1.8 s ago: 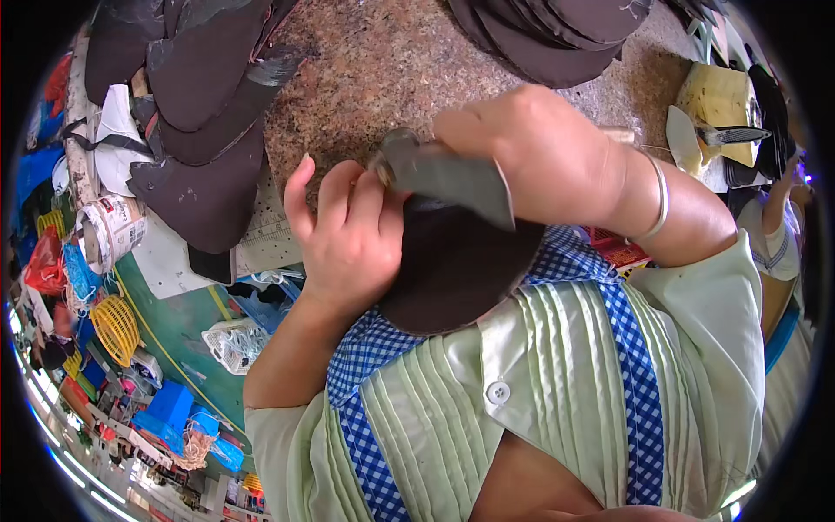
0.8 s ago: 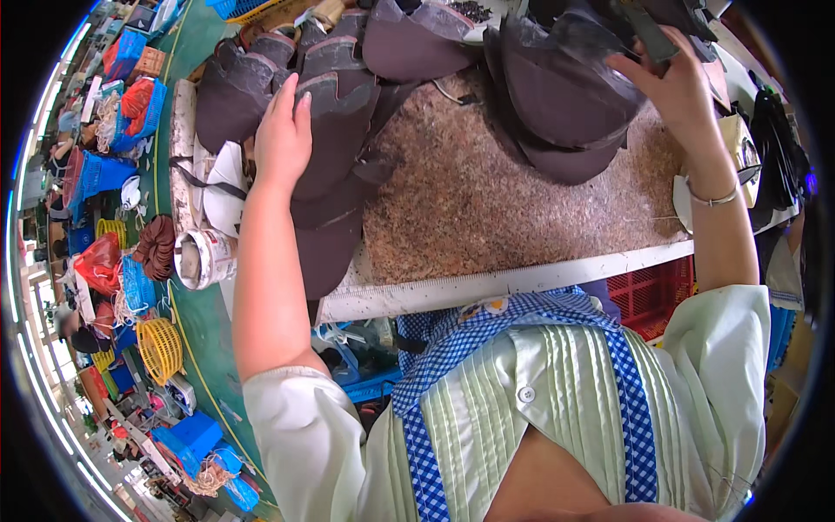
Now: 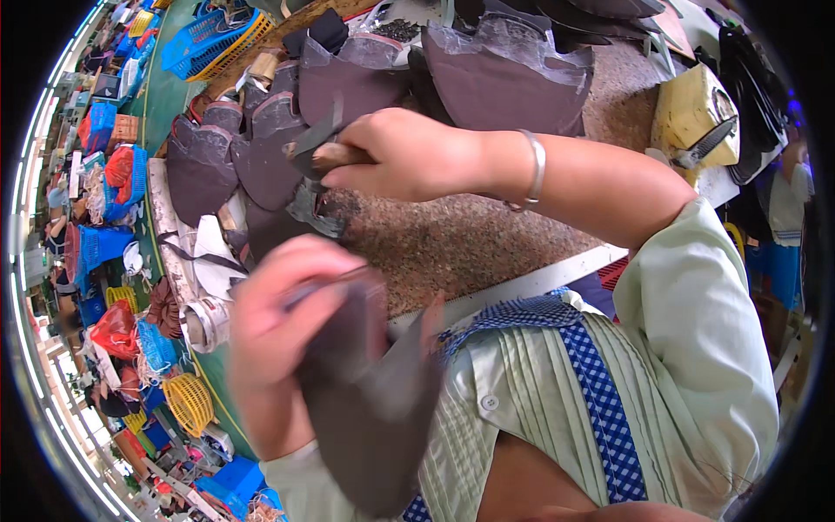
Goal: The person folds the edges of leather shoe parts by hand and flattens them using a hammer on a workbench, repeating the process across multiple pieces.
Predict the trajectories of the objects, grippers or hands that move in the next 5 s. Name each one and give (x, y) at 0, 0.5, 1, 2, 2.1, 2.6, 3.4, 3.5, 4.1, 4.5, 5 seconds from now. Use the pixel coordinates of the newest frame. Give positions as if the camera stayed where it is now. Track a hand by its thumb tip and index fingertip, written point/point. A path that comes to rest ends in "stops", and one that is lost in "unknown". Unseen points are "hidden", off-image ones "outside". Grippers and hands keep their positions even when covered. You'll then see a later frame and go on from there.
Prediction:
wooden-handled metal hammer: (322, 146) (531, 269) (528, 261) (498, 261) (499, 257) (520, 244) (520, 243) (502, 258) (485, 266) (474, 256) (463, 266)
brown leather shoe upper: (372, 398) (471, 327) (469, 331) (462, 338) (462, 338) (470, 339) (473, 340) (473, 339) (471, 345) (479, 344) (481, 345)
left hand: (344, 292)/(346, 267) (456, 261)/(467, 239) (449, 267)/(465, 249) (444, 266)/(450, 249) (444, 266)/(447, 248) (447, 270)/(451, 250) (442, 276)/(446, 253) (442, 280)/(446, 257) (426, 277)/(425, 255) (422, 282)/(425, 265) (418, 286)/(412, 275)
right hand: (337, 187)/(357, 166) (538, 281)/(528, 261) (529, 269)/(535, 249) (510, 270)/(524, 249) (509, 269)/(524, 247) (507, 266)/(522, 241) (509, 264)/(516, 243) (508, 262)/(514, 240) (492, 275)/(501, 251) (477, 274)/(491, 246) (461, 280)/(474, 250)

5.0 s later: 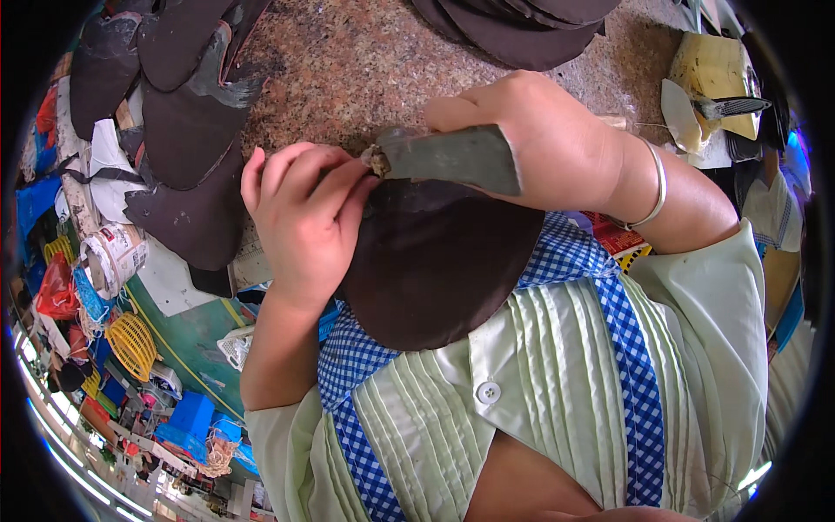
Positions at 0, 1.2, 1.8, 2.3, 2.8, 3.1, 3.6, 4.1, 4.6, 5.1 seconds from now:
wooden-handled metal hammer: (437, 155) (419, 183) (434, 132) (493, 97) outside outside outside (537, 186) (534, 177) (510, 178)
brown leather shoe upper: (438, 264) (446, 259) (449, 243) (475, 240) (536, 21) stops
brown leather shoe upper: (176, 42) (176, 42) (176, 42) (176, 42) (176, 42) (176, 43) (378, 290) (431, 246) (424, 258) (417, 260)
left hand: (364, 184)/(357, 167) (378, 200)/(367, 192) (375, 200)/(341, 182) (398, 156)/(373, 133) outside (148, 27)/(146, 17) (330, 189)/(347, 152) (426, 141)/(436, 116) (416, 153)/(436, 136) (403, 147)/(423, 120)
right hand: (433, 175)/(454, 134) (423, 184)/(441, 142) (441, 152)/(446, 121) (471, 131)/(481, 77) outside outside outside (539, 193)/(539, 172) (533, 190)/(541, 162) (529, 183)/(526, 156)

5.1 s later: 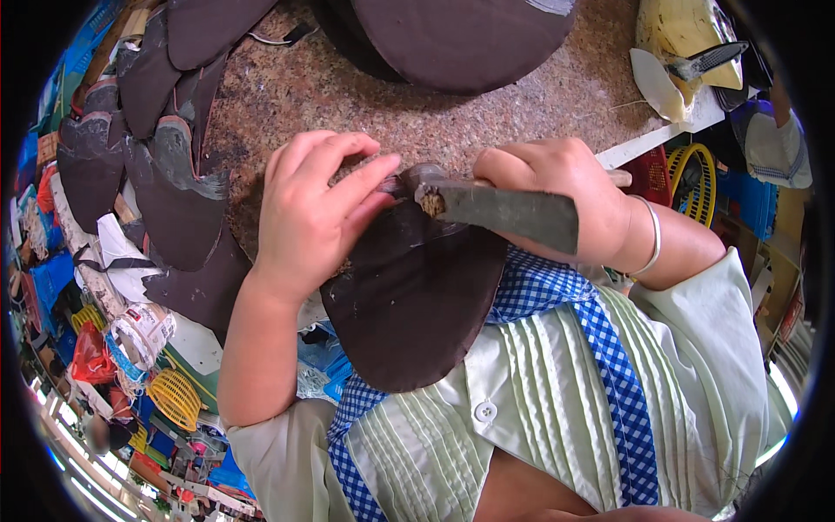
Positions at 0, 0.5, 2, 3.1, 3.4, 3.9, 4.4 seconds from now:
wooden-handled metal hammer: (483, 207) (481, 213) (435, 212) (386, 211) (379, 206) (366, 208) (390, 234)
brown leather shoe upper: (412, 300) (419, 304) (430, 305) (449, 296) (454, 289) (462, 287) (466, 282)
left hand: (375, 199)/(385, 171) (383, 211)/(390, 188) (354, 228)/(348, 202) (345, 242)/(335, 233) (346, 244)/(335, 234) (353, 245)/(339, 239) (362, 263)/(355, 254)
right hand: (505, 207)/(494, 182) (495, 205)/(490, 179) (437, 213)/(448, 176) (391, 233)/(404, 190) (376, 241)/(392, 194) (370, 238)/(383, 189) (384, 250)/(390, 205)

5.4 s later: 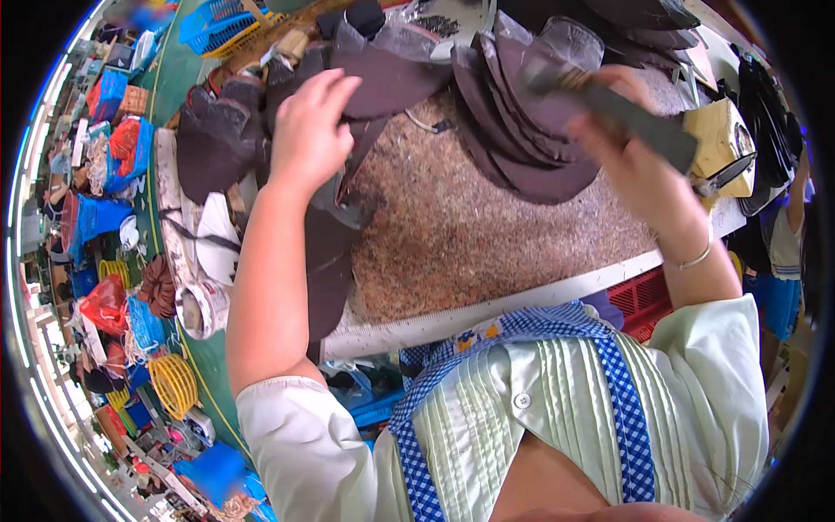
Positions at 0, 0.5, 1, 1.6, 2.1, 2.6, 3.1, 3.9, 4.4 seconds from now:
wooden-handled metal hammer: (611, 104) (571, 137) (525, 182) (575, 192) (585, 196) (543, 228) (564, 285) (548, 265) (547, 256)
brown leather shoe upper: (389, 76) (406, 57) (447, 165) (493, 200) (460, 334) (503, 344) (499, 328) (500, 331) (508, 332)
left hand: (339, 121)/(352, 82) (339, 79)/(342, 36) (393, 111)/(360, 94) (387, 50)/(361, 38) (464, 259)/(480, 248) (500, 270)/(499, 259) (484, 260)/(496, 244) (477, 259)/(487, 243) (476, 275)/(489, 255)
right hand: (576, 126)/(584, 104) (568, 104)/(546, 150) (472, 149)/(481, 142) (527, 183)/(518, 168) (573, 243)/(552, 230) (546, 265)/(530, 228) (563, 295)/(561, 271) (564, 273)/(553, 251) (553, 266)/(553, 242)

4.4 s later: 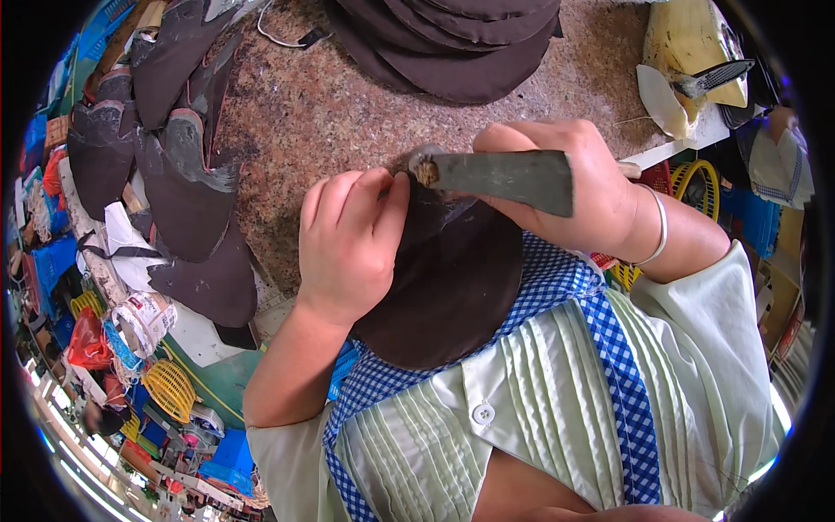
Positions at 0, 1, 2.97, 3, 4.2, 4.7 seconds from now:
wooden-handled metal hammer: (480, 174) (457, 183) (397, 215) (395, 224) (393, 230) (572, 21)
brown leather shoe upper: (441, 281) (443, 289) (448, 293) (448, 294) (447, 292) (461, 160)
left hand: (389, 211)/(401, 184) (375, 223)/(381, 194) (356, 242)/(349, 237) (356, 243)/(349, 238) (366, 252)/(337, 243) (296, 196)/(248, 178)
right hand: (491, 186)/(486, 154) (452, 205)/(472, 165) (400, 225)/(409, 186) (398, 226)/(406, 187) (404, 230)/(408, 199) (515, 83)/(519, 17)

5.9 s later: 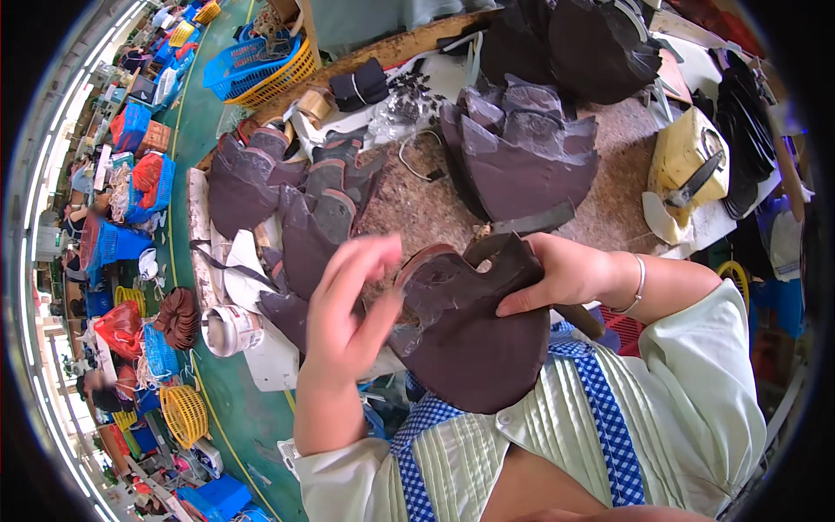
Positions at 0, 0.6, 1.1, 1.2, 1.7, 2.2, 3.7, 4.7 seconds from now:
wooden-handled metal hammer: (528, 227) (563, 289) (555, 305) (556, 293) (549, 291) (536, 298) (519, 295) (498, 303)
brown leather shoe upper: (472, 326) (503, 340) (502, 340) (500, 343) (500, 347) (504, 351) (498, 354) (494, 356)
left hand: (423, 311)/(415, 268) (484, 297)/(493, 284) (481, 303)/(499, 282) (479, 302)/(497, 281) (478, 300)/(486, 284) (478, 309)/(487, 290) (462, 321)/(468, 300) (454, 325)/(451, 311)
right hand: (498, 312)/(474, 275) (557, 308)/(556, 292) (552, 315)/(552, 292) (550, 307)/(550, 285) (548, 300)/(548, 281) (539, 300)/(542, 282) (523, 303)/(504, 286) (498, 308)/(500, 289)

